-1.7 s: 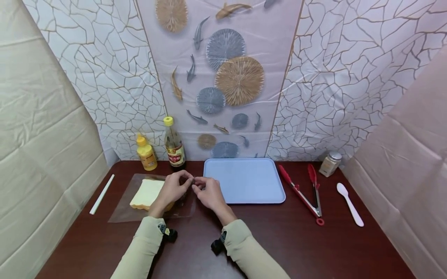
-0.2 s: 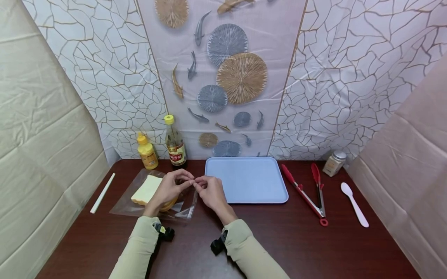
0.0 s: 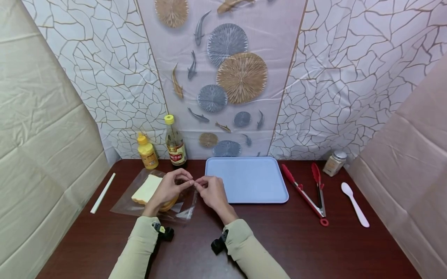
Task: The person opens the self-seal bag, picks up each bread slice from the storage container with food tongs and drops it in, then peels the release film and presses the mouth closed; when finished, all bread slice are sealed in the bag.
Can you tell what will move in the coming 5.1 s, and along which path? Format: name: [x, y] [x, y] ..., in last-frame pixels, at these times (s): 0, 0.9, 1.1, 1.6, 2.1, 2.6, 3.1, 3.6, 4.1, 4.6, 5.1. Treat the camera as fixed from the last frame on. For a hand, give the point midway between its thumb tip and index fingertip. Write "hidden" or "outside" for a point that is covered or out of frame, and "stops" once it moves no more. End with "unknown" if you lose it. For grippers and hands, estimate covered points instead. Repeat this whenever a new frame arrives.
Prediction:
thin clear release film strip: hidden hidden hidden hidden [192, 197] [194, 196] [200, 197] [221, 204] [243, 217] stops
left hand: [198, 179] [197, 178] [198, 179] [199, 180] [196, 178] [195, 177] [195, 177] [195, 176] [196, 176] [191, 167] [178, 151]
right hand: [199, 182] [200, 181] [199, 182] [201, 186] [200, 187] [208, 187] [224, 190] [254, 198] [276, 212] [276, 211] [237, 204]

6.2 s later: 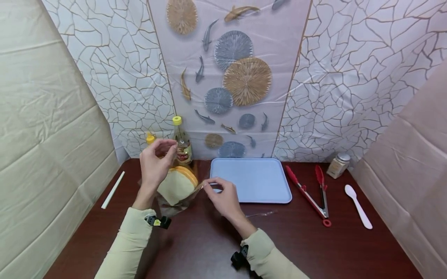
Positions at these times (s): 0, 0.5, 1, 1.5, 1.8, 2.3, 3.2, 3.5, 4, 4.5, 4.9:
clear self-seal bag with bread slices: [177, 184] [215, 175] [237, 174] [251, 180] [254, 181] [265, 184] [257, 185] [257, 184] [259, 188] [256, 189] [250, 185]
left hand: [181, 143] [197, 139] [210, 140] [222, 145] [224, 146] [231, 152] [228, 151] [226, 157] [227, 159] [229, 161] [223, 158]
right hand: [208, 182] [242, 165] [277, 163] [287, 159] [296, 153] [299, 152] [300, 153] [302, 155] [303, 158] [303, 161] [289, 163]

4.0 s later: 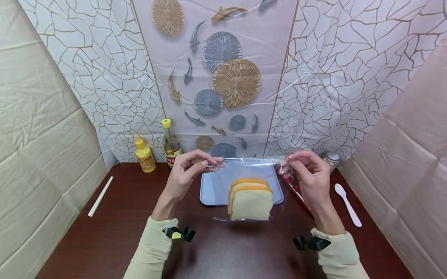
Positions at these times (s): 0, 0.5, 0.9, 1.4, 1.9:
clear self-seal bag with bread slices: [249, 191] [246, 191] [241, 188] [186, 189] [154, 210]
left hand: [216, 162] [219, 163] [213, 160] [154, 166] [143, 176]
right hand: [293, 159] [292, 162] [279, 164] [223, 165] [189, 172]

